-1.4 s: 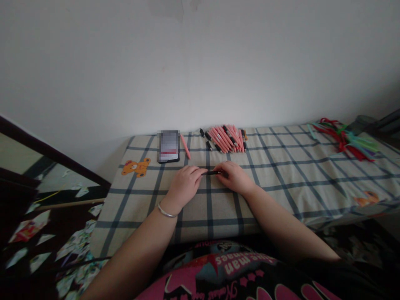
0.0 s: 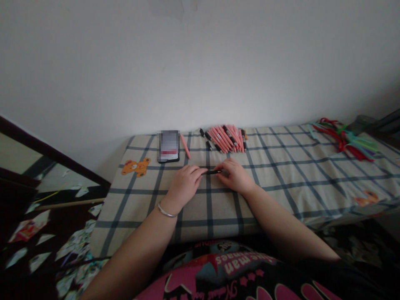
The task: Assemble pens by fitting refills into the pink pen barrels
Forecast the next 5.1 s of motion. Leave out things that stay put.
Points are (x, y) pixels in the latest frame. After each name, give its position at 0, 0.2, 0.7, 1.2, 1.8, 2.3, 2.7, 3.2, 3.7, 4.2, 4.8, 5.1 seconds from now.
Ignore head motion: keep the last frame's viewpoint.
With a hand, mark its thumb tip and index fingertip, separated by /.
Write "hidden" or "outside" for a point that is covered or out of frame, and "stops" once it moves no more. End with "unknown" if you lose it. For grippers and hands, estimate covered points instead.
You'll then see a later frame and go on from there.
black pen: (210, 172) (210, 172) (210, 172) (210, 173) (210, 172) (210, 173) (210, 173) (210, 173) (210, 173) (210, 174) (207, 164) (205, 164)
left hand: (201, 176)/(207, 170) (201, 176)/(207, 170) (201, 177)/(208, 171) (200, 177)/(207, 171) (201, 177)/(207, 171) (201, 176)/(207, 172) (201, 176)/(207, 171) (201, 176)/(207, 171) (201, 176)/(207, 172) (202, 176)/(206, 172) (187, 161)/(190, 158) (181, 158)/(195, 158)
right hand: (218, 174)/(215, 172) (217, 173)/(216, 172) (216, 172)/(216, 174) (218, 175)/(215, 172) (216, 174)/(215, 173) (216, 175)/(215, 172) (217, 175)/(215, 173) (216, 173)/(216, 176) (215, 175)/(214, 173) (215, 175)/(215, 175) (222, 165)/(219, 167) (218, 168)/(217, 167)

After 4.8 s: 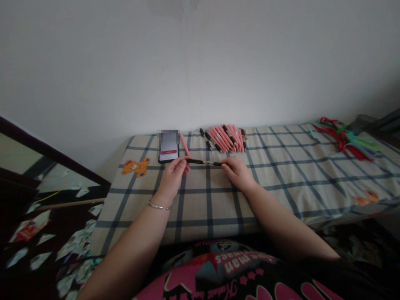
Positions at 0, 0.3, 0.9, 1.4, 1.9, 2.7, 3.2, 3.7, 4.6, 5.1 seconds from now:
black pen: (207, 163) (205, 164) (201, 167) (199, 169) (199, 169) (198, 170) (198, 170) (198, 171) (223, 151) (214, 145)
left hand: (187, 160)/(190, 158) (181, 157)/(195, 158) (181, 159)/(193, 165) (176, 159)/(186, 167) (179, 162)/(188, 168) (179, 161)/(185, 169) (177, 160)/(186, 169) (179, 161)/(186, 169) (188, 164)/(192, 162) (181, 161)/(184, 160)
right hand: (222, 165)/(219, 167) (218, 168)/(217, 167) (214, 173)/(212, 170) (212, 176)/(214, 173) (213, 175)/(214, 173) (211, 178)/(212, 175) (212, 176)/(213, 173) (211, 178)/(211, 173) (240, 144)/(233, 143) (217, 145)/(213, 141)

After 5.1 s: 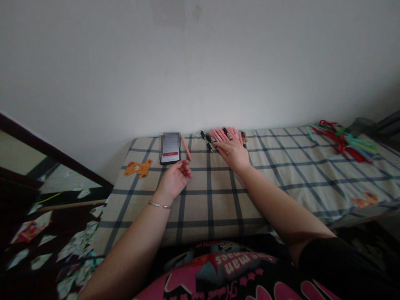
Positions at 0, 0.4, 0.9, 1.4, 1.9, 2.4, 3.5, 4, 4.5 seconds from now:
pink pen: (186, 148) (186, 148) (186, 148) (188, 148) (190, 150) (199, 166) (211, 180) (210, 175) (211, 178)
left hand: (183, 163)/(186, 162) (181, 163)/(185, 161) (180, 163)/(180, 166) (179, 164)/(178, 166) (180, 164)/(180, 165) (190, 167)/(191, 168) (207, 183)/(211, 181) (205, 177)/(205, 174) (207, 179)/(209, 176)
right hand: (218, 147)/(214, 143) (215, 151)/(210, 148) (199, 158)/(196, 151) (192, 160)/(187, 156) (194, 164)/(195, 161) (209, 182)/(205, 176) (217, 180)/(213, 175) (219, 177)/(216, 175) (216, 180)/(216, 181)

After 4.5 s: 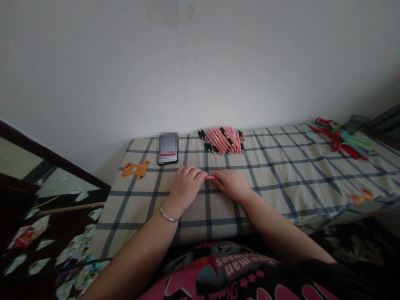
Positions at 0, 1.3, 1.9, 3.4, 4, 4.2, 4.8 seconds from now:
right hand: (213, 180)/(214, 180) (217, 174)/(214, 172) (216, 177)/(215, 176) stops

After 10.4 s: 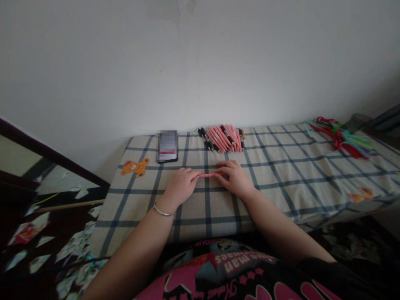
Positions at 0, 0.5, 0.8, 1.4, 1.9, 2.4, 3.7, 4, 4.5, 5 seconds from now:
right hand: (216, 176)/(214, 174) (216, 176)/(216, 174) (217, 177)/(216, 174) (217, 175)/(216, 176) (216, 176)/(216, 174) (216, 176)/(213, 174) (218, 172)/(216, 171) (220, 170)/(219, 167) (223, 166)/(224, 164) (229, 161)/(231, 161)

